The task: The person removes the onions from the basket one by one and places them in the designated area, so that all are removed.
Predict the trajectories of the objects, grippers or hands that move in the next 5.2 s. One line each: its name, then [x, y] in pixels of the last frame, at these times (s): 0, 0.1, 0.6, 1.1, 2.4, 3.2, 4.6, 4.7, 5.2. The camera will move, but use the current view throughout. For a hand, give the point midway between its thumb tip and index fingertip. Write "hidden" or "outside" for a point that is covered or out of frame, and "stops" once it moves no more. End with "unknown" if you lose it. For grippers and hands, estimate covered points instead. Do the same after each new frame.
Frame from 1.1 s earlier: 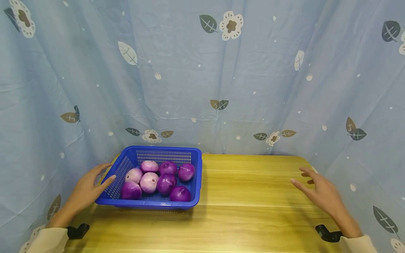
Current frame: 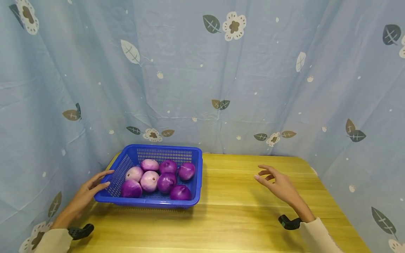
purple onion: [166, 183] [166, 183] [166, 183] [166, 183] [166, 183] [165, 185] [167, 172] [168, 170] [179, 163]
right hand: [255, 172] [251, 171] [232, 165] [207, 161] [162, 173] [158, 188] [161, 173] [162, 172] [171, 164]

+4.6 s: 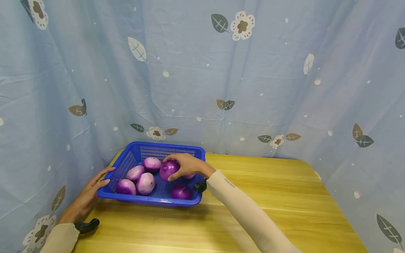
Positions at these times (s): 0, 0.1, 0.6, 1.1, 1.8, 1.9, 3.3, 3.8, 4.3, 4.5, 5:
purple onion: [170, 171] [171, 169] [181, 163] [197, 154] [217, 152] [219, 152] [226, 159] [227, 162] stops
right hand: [164, 172] [165, 171] [175, 163] [192, 154] [212, 151] [215, 152] [222, 157] [224, 160] [225, 161] [225, 160] [226, 155]

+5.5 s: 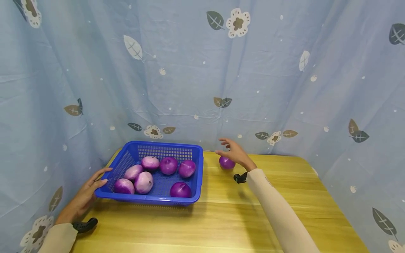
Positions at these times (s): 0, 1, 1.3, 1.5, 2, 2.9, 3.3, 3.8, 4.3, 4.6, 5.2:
purple onion: [168, 166] [168, 166] [168, 166] [168, 166] [168, 166] [168, 165] [167, 166] [166, 171] [165, 166] [166, 163] [172, 156]
right hand: [215, 146] [183, 147] [174, 149] [169, 151] [164, 156] [166, 163] [164, 166] [162, 171] [160, 167] [160, 163] [167, 155]

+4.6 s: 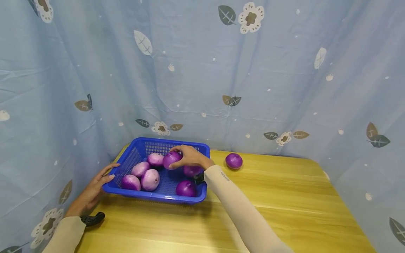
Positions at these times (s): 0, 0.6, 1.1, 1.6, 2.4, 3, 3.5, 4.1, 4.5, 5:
purple onion: [173, 161] [179, 154] [190, 153] [207, 150] [231, 147] [249, 151] [253, 156] [256, 161] stops
right hand: [167, 160] [174, 153] [187, 151] [203, 149] [229, 147] [246, 150] [251, 155] [254, 160] stops

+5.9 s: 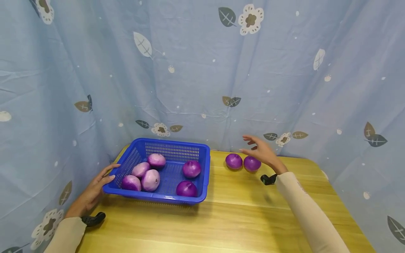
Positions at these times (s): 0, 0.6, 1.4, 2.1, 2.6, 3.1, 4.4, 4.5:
purple onion: [192, 169] [192, 169] [192, 169] [191, 169] [191, 171] [192, 170] [196, 158] [197, 157]
right hand: [240, 144] [214, 146] [186, 158] [186, 168] [187, 172] [186, 172] [191, 158] [193, 158]

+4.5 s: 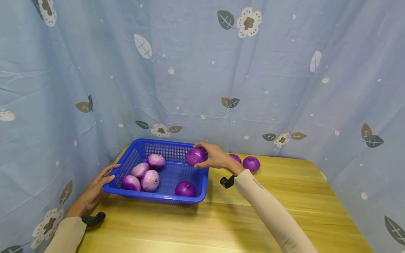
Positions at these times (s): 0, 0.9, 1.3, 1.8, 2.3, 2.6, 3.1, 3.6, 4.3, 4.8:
purple onion: [196, 157] [216, 151] [229, 151] [243, 151] [258, 152] [268, 153] [277, 159] [274, 165] stops
right hand: [192, 157] [212, 152] [225, 151] [241, 151] [255, 151] [265, 153] [276, 158] [273, 164] [272, 166] [275, 164]

